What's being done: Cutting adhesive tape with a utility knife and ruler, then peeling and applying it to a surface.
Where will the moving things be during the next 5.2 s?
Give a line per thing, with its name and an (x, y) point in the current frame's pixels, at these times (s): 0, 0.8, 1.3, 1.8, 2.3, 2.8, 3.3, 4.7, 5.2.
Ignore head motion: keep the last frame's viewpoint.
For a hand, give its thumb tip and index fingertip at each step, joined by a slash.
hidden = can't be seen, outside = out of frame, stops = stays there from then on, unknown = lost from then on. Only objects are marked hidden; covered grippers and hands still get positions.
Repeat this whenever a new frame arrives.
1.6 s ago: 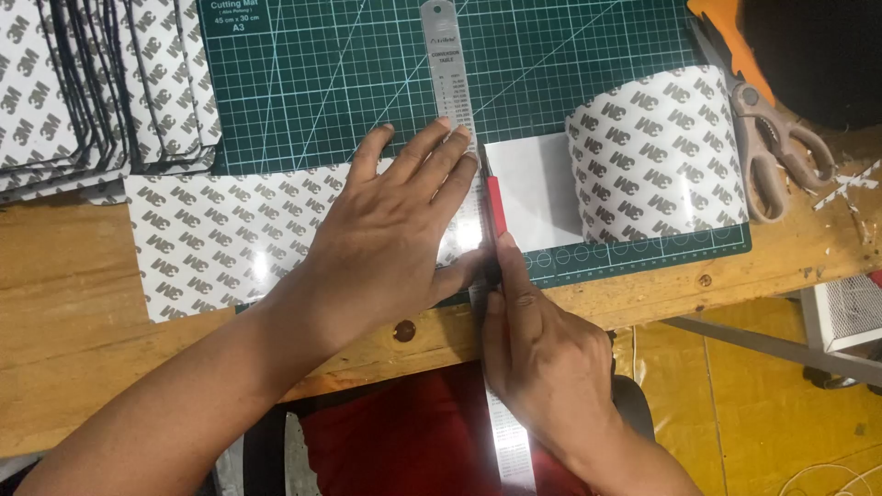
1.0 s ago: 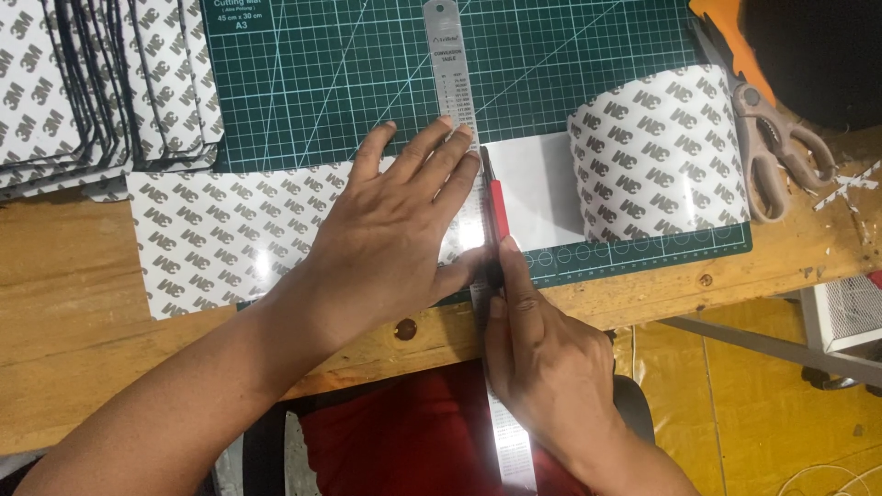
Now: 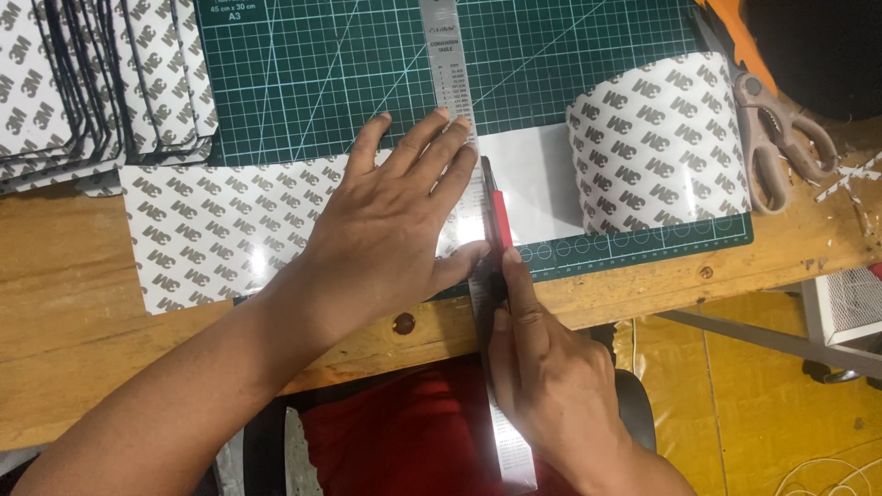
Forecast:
red utility knife: (503, 241) (507, 262) (508, 276) (510, 298) (514, 321) (517, 337) (579, 355) (573, 263) (562, 252)
right hand: (505, 319)/(519, 258) (509, 340)/(526, 282) (509, 354)/(527, 298) (512, 381)/(532, 323) (515, 405)/(534, 344) (523, 422)/(538, 360) (594, 445)/(619, 387) (585, 349)/(614, 296) (575, 339)/(604, 283)

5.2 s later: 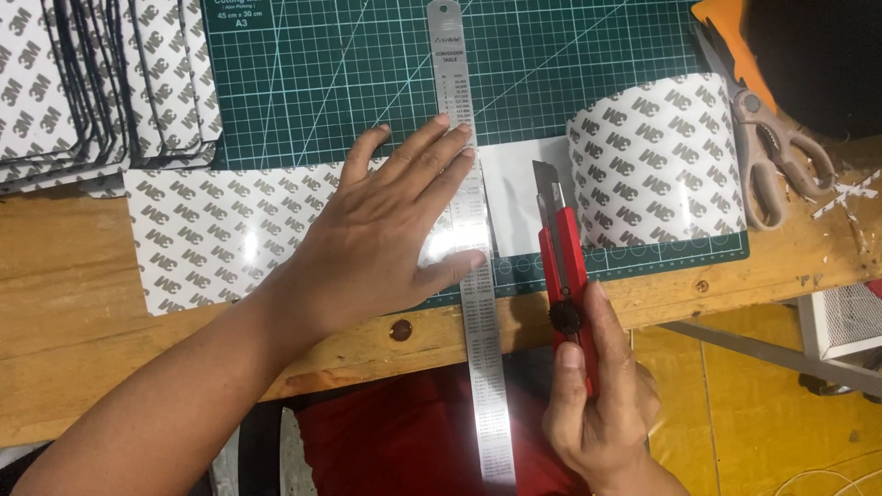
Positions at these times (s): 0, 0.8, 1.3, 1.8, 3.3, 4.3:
red utility knife: (562, 265) (557, 263) (534, 243) (516, 226) (505, 228) (507, 244)
right hand: (573, 351)/(603, 297) (570, 346)/(596, 293) (545, 322)/(568, 266) (526, 298)/(543, 237) (513, 295)/(522, 240) (516, 324)/(530, 255)

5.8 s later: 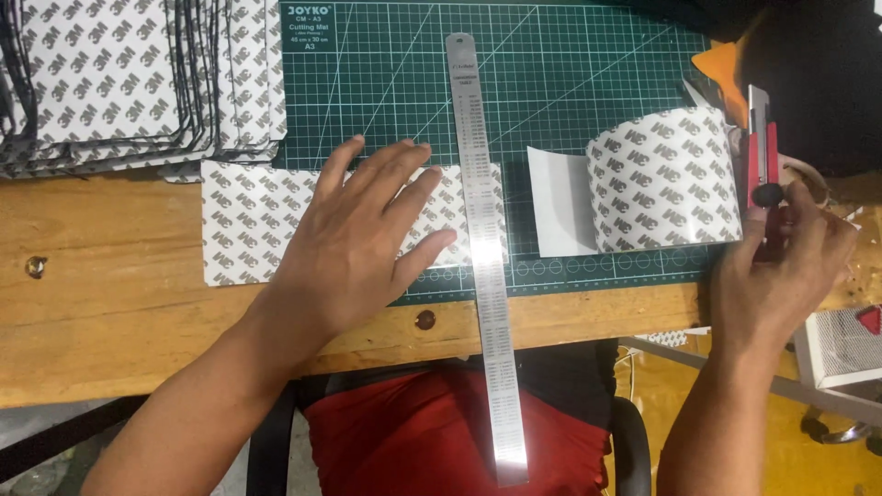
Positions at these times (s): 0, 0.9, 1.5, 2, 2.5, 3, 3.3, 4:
steel ruler: (485, 251) (485, 251) (485, 251) (485, 251) (479, 274) (562, 134) (534, 47) (500, 16)
wide roll of 3M tape: (663, 180) (663, 180) (658, 130) (480, 207) (318, 151) (272, 196) (267, 207) (216, 195)
rectangular piece with 3M tape backing: (351, 220) (351, 220) (351, 220) (351, 220) (351, 220) (351, 220) (351, 220) (434, 207)
left hand: (450, 237)/(436, 176) (445, 228)/(440, 176) (421, 202)/(429, 127) (386, 195)/(439, 119) (233, 171)/(192, 107) (219, 214)/(135, 162) (204, 236)/(134, 180) (141, 214)/(77, 171)
right hand: (765, 213)/(795, 186) (693, 240)/(730, 193) (664, 138)/(695, 79) (488, 200)/(469, 85) (461, 407)/(505, 301) (646, 228)/(640, 170) (652, 84)/(616, 47) (444, 260)/(424, 207)

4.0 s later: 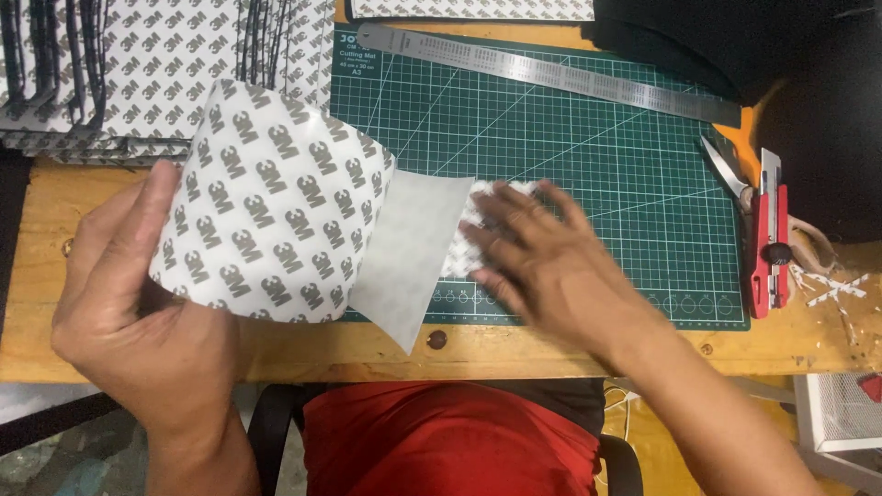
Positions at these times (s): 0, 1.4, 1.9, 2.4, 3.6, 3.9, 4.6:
wide roll of 3M tape: (273, 203) (345, 218) (322, 219) (314, 227) (225, 229) stops
rectangular piece with 3M tape backing: (469, 234) (538, 114) stops
left hand: (205, 213)/(163, 169) (278, 267)/(265, 210) (239, 271)/(212, 193) (275, 247)/(222, 209) (151, 298)/(149, 255) (153, 305)/(154, 273) (154, 307)/(145, 243)
right hand: (471, 285)/(456, 232) (471, 245)/(484, 192) (477, 241)/(489, 201) (500, 232)/(511, 196) (605, 252)/(621, 227) (613, 249)/(627, 224) (620, 259)/(636, 234)

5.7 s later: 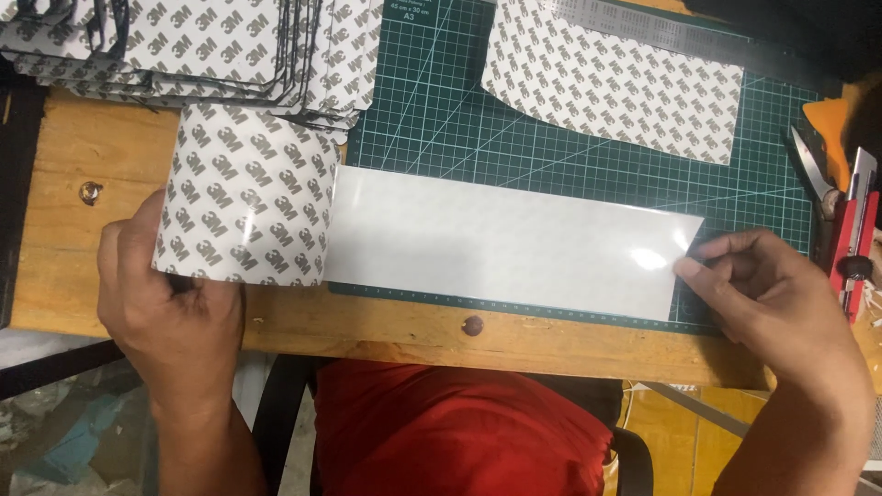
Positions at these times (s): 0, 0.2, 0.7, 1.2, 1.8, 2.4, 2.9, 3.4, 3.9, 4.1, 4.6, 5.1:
wide roll of 3M tape: (247, 194) (247, 195) (248, 196) (251, 197) (261, 196) (261, 197) (263, 198) (267, 189) (258, 178) (260, 180) (265, 176) (270, 179)
left hand: (196, 224)/(167, 193) (195, 233)/(165, 194) (202, 225)/(172, 192) (210, 222)/(168, 191) (192, 238)/(175, 188) (189, 244)/(175, 190) (191, 244)/(175, 193) (215, 215)/(180, 181) (204, 218)/(172, 172) (205, 216)/(165, 172) (198, 220)/(180, 170) (204, 234)/(197, 177)
right hand: (684, 266)/(697, 261) (700, 271)/(700, 263) (747, 263)/(746, 257) (700, 277)/(714, 265) (709, 274)/(717, 263) (708, 273)/(703, 277) (690, 279)/(682, 287) (691, 268)/(681, 281) (694, 266)/(684, 278) (691, 263)/(683, 279) (691, 260)/(685, 277) (698, 261)/(689, 276)

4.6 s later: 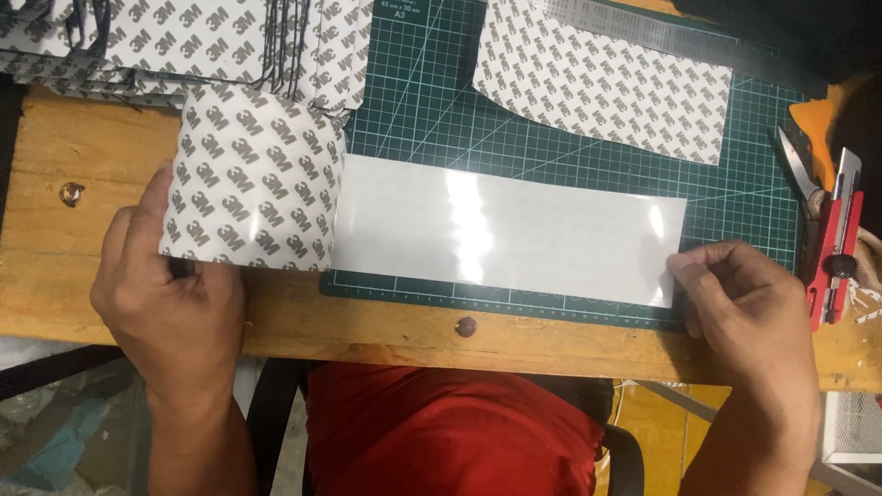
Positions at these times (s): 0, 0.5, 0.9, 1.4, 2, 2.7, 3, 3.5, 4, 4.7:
wide roll of 3M tape: (254, 176) (260, 180) (259, 176) (243, 179) (232, 174) (240, 173) (241, 174) (243, 173) (254, 174) (266, 176)
left hand: (185, 222)/(166, 170) (191, 236)/(183, 178) (197, 228)/(181, 176) (191, 214)/(141, 163) (175, 229)/(151, 166) (183, 220)/(153, 168) (185, 217)/(156, 166) (188, 225)/(154, 166) (190, 223)/(160, 171) (199, 220)/(176, 173)
right hand: (682, 259)/(676, 276) (688, 260)/(680, 275) (703, 259)/(699, 273) (694, 257)/(689, 277) (698, 262)/(693, 281) (732, 258)/(723, 266) (732, 253)/(713, 260) (719, 259)/(706, 268) (724, 257)/(712, 272) (754, 235)/(742, 247)

